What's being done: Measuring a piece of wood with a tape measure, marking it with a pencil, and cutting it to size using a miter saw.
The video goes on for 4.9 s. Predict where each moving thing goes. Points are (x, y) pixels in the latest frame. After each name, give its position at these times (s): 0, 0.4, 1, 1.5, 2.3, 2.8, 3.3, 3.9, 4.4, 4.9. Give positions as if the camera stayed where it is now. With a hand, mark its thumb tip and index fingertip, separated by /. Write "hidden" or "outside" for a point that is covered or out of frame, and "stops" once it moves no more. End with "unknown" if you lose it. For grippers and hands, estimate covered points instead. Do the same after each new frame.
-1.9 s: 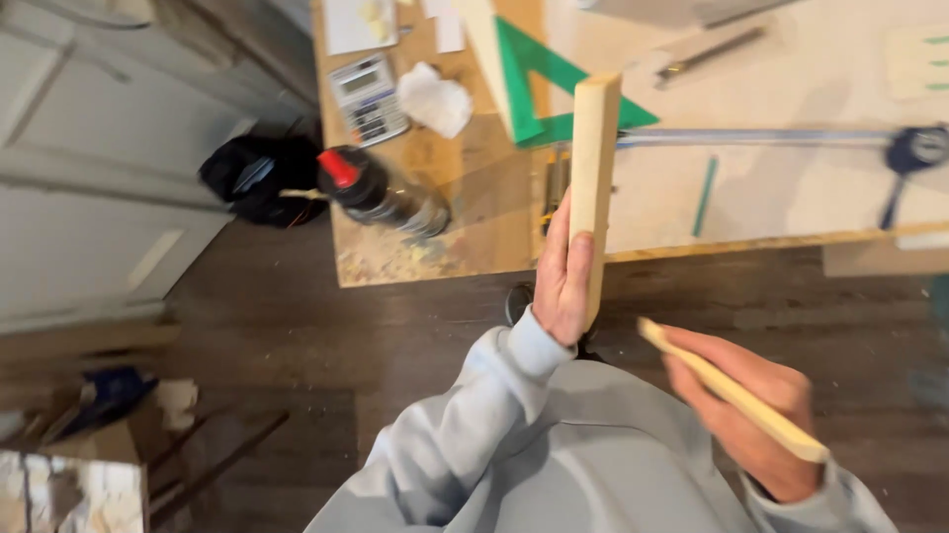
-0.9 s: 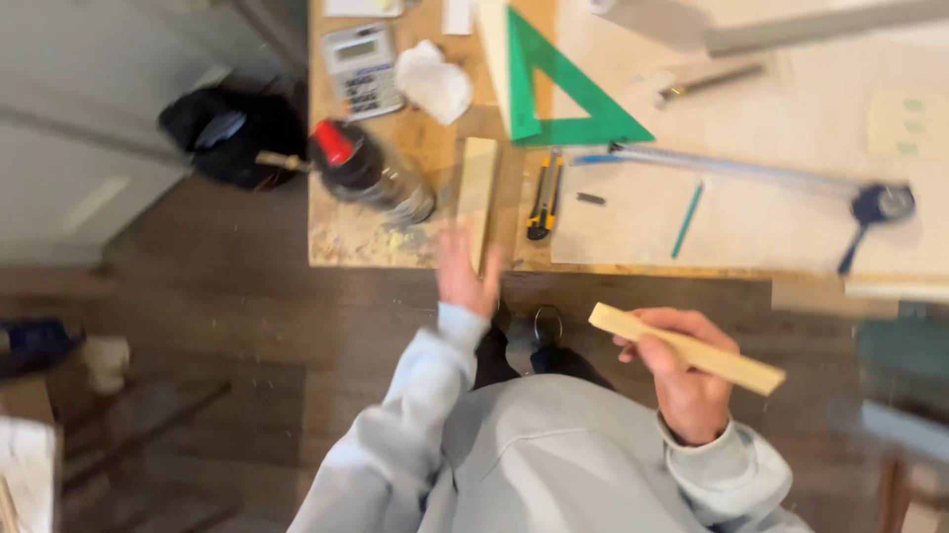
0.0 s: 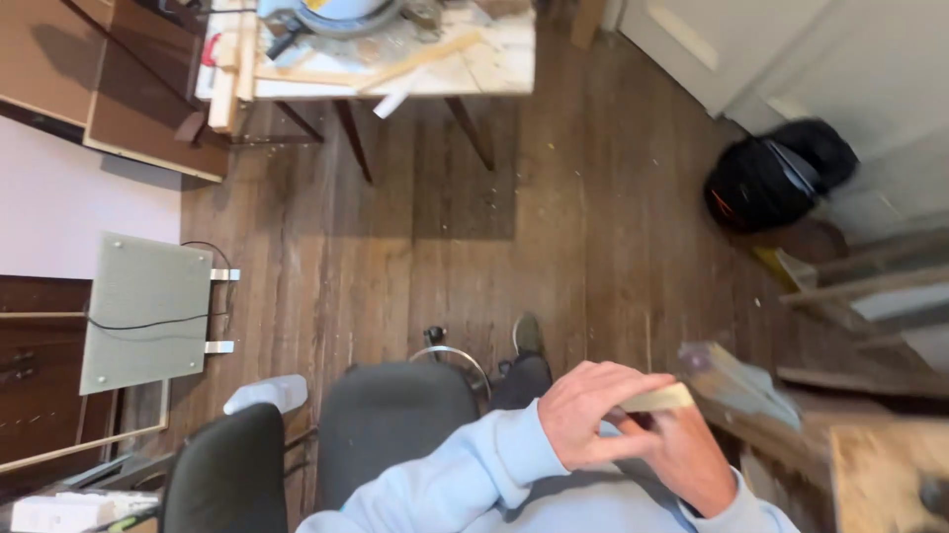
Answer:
short mitered wood strip: (652, 400) (358, 188) (314, 194) (304, 45) (656, 290) outside outside outside outside outside
long wood molding strip: (420, 61) (420, 61) (420, 61) (449, 49) (598, 301) outside outside outside outside outside
left hand: (647, 444)/(664, 380) (371, 200)/(362, 170) (326, 201)/(314, 184) (310, 53)/(316, 32) (642, 302)/(667, 282) outside outside outside outside outside
right hand: (614, 418)/(613, 408) (452, 153)/(459, 154) (481, 85)/(494, 110) (524, 48)/(529, 53) (631, 295)/(656, 313) outside outside outside outside outside

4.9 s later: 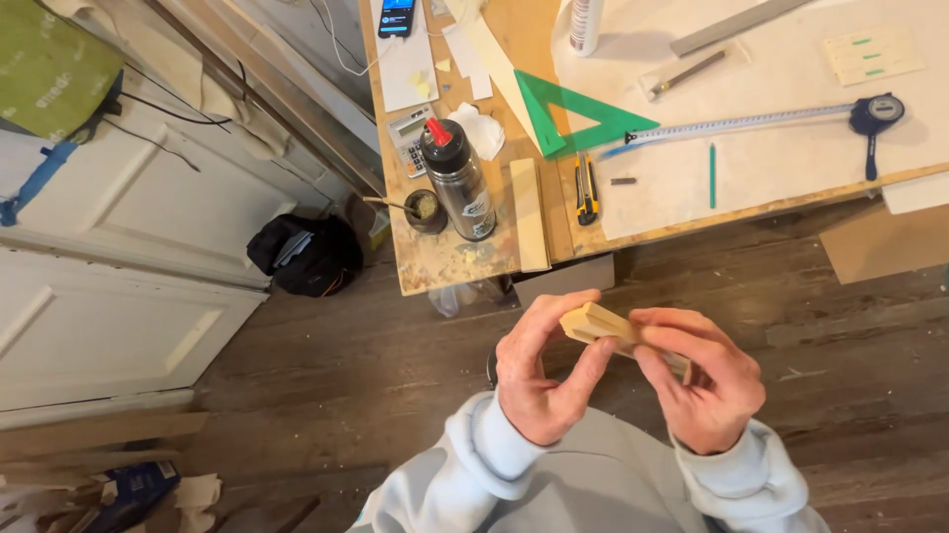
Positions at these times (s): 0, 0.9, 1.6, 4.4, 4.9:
short mitered wood strip: (605, 327) (591, 318) (744, 273) hidden hidden
long wood molding strip: (630, 343) (612, 340) (598, 347) hidden hidden
left hand: (608, 344)/(593, 294) (561, 300)/(548, 273) (557, 318)/(545, 265) (440, 50)/(419, 20) (401, 23)/outside
right hand: (631, 354)/(652, 335) (587, 342)/(597, 305) (769, 309)/(824, 227) unknown

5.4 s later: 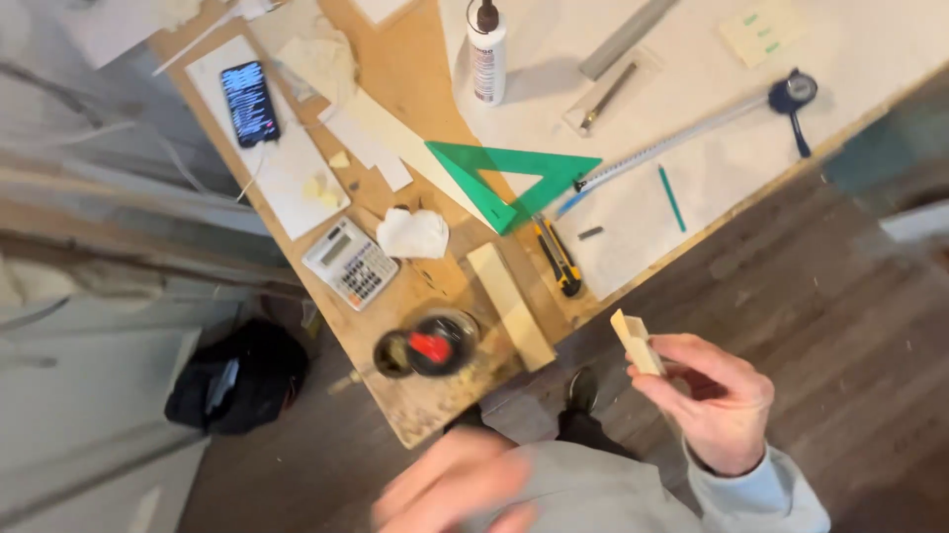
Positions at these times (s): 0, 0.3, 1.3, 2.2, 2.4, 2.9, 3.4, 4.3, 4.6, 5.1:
short mitered wood strip: (638, 345) (776, 424) (800, 321) (765, 244) (759, 246) (734, 240) (741, 231) (718, 214) (735, 215) (761, 236)
long wood molding strip: (654, 372) (810, 451) (842, 367) (799, 237) (794, 236) (768, 234) (787, 238) (768, 252) (769, 258) (792, 270)
right hand: (638, 387)/(652, 344) (756, 456)/(779, 419) (801, 350)/(806, 321) (823, 263)/(812, 234) (819, 254)/(814, 231) (795, 261)/(784, 236) (780, 261)/(773, 242) (762, 256)/(741, 228) (769, 264)/(755, 242) (782, 280)/(764, 246)

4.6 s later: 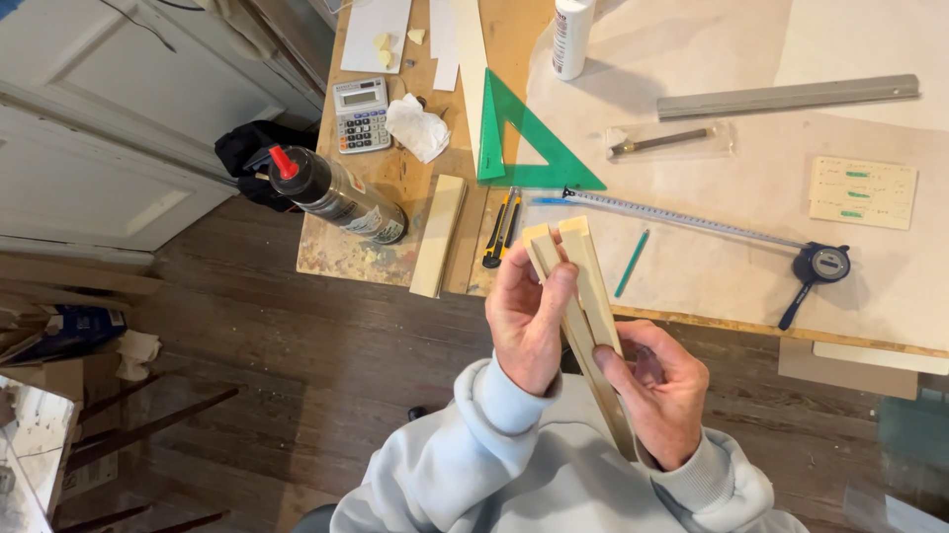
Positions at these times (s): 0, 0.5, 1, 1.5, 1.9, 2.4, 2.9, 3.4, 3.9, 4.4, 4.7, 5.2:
short mitered wood strip: (593, 286) (579, 311) (581, 319) (579, 317) (579, 313) (570, 302) (572, 302) (574, 302) (555, 287) (513, 244) (513, 236) (528, 234)
long wood molding strip: (583, 343) (573, 358) (576, 376) (575, 375) (573, 372) (572, 362) (580, 380) (582, 381) (562, 353) (549, 336) (548, 326) (560, 323)
green pencil: (632, 262) (632, 262) (632, 262) (632, 262) (632, 262) (632, 262) (632, 262) (632, 262) (632, 262) (624, 270) (689, 252) (670, 388)
left hand: (567, 278)/(556, 239) (551, 291)/(529, 226) (552, 296)/(541, 254) (550, 294)/(532, 246) (544, 291)/(541, 257) (585, 289)/(570, 256) (601, 292)/(565, 275) (598, 291)/(564, 273) (552, 242)/(541, 243) (484, 169)/(498, 188) (485, 170)/(502, 172) (504, 156)/(521, 170)
right hand: (600, 361)/(605, 332) (588, 377)/(597, 335) (587, 383)/(599, 344) (587, 389)/(601, 344) (587, 389)/(606, 346) (582, 377)/(602, 340) (588, 386)/(603, 360) (589, 385)/(607, 359) (582, 352)/(593, 320) (635, 261)/(628, 264) (672, 274)/(684, 252) (641, 371)/(635, 348)

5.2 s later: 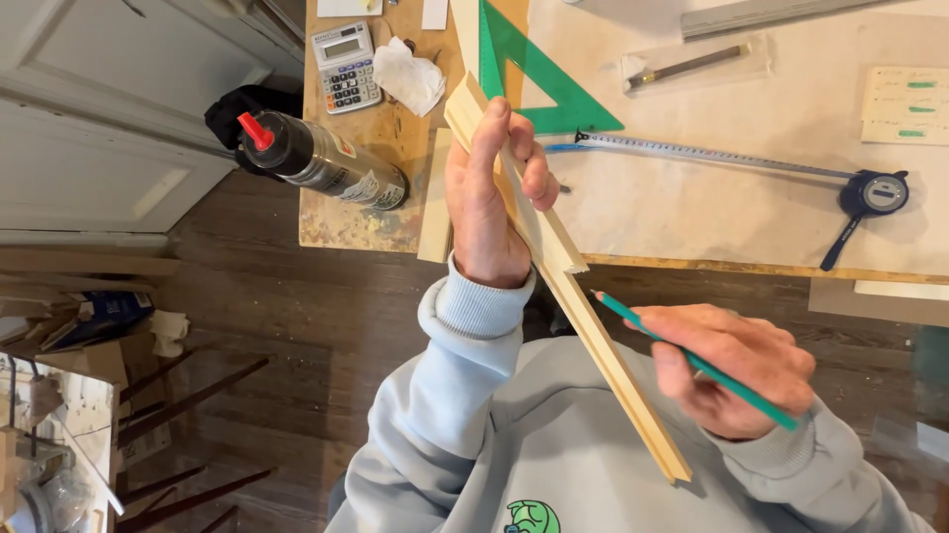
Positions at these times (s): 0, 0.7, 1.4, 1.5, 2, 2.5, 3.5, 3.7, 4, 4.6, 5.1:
short mitered wood strip: (528, 200) (536, 209) (549, 223) (555, 235) (708, 170) (702, 226) (675, 236) (764, 206) (862, 176) (665, 255) (641, 223)
long wood molding strip: (569, 296) (570, 300) (578, 289) (571, 282) (581, 276) (569, 287) (578, 320) (577, 319) (583, 320) (611, 311) (611, 311)
green pencil: (694, 360) (667, 362) (681, 308) (663, 302) (808, 235) (755, 262) (784, 308) (875, 292) (840, 261) (754, 185) (602, 337)
left hand: (493, 112)/(515, 126) (502, 121)/(513, 122) (525, 157)/(534, 176) (534, 179)/(536, 184) (394, 192)/(440, 194) (417, 201)/(422, 183) (518, 175)/(556, 183) (521, 179)/(560, 181) (532, 184)/(561, 191) (591, 189)/(628, 192) (604, 194)/(649, 173)
right hand: (661, 342)/(654, 318) (633, 335)/(623, 318) (612, 331)/(636, 296) (579, 329)/(627, 297) (717, 240)/(763, 232) (721, 263)/(736, 256) (699, 332)/(743, 300) (794, 308)/(848, 268) (910, 262)/(939, 224) (657, 214)/(686, 155) (608, 349)/(609, 346)

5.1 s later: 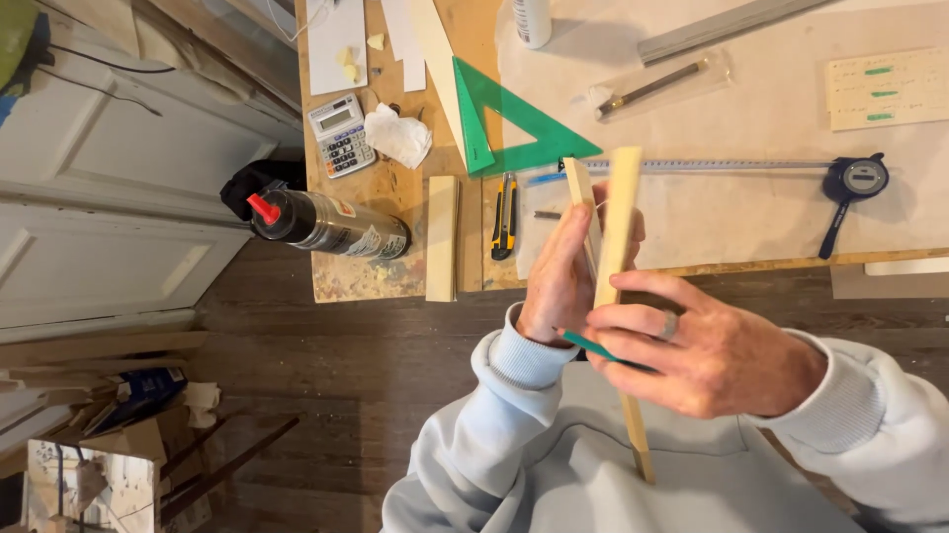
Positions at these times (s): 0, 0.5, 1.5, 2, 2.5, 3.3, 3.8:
short mitered wood strip: (617, 237) (620, 254) (629, 267) (630, 267) (622, 262) (617, 269) (613, 269)
long wood molding strip: (607, 321) (614, 311) (610, 329) (611, 329) (610, 337) (605, 348) (600, 347)
green pencil: (593, 348) (678, 327) (688, 342) (689, 343) (680, 338) (673, 344) (671, 344)
left hand: (582, 214)/(622, 189) (598, 211)/(618, 181) (601, 275)/(618, 240) (603, 277)/(618, 237) (599, 272)/(596, 222) (591, 263)/(576, 199) (589, 257)/(565, 191)
right hand: (606, 359)/(605, 356) (612, 337)/(639, 305) (630, 347)/(657, 308) (633, 347)/(658, 308) (623, 346)/(654, 307) (615, 350)/(643, 315) (610, 349)/(640, 314)

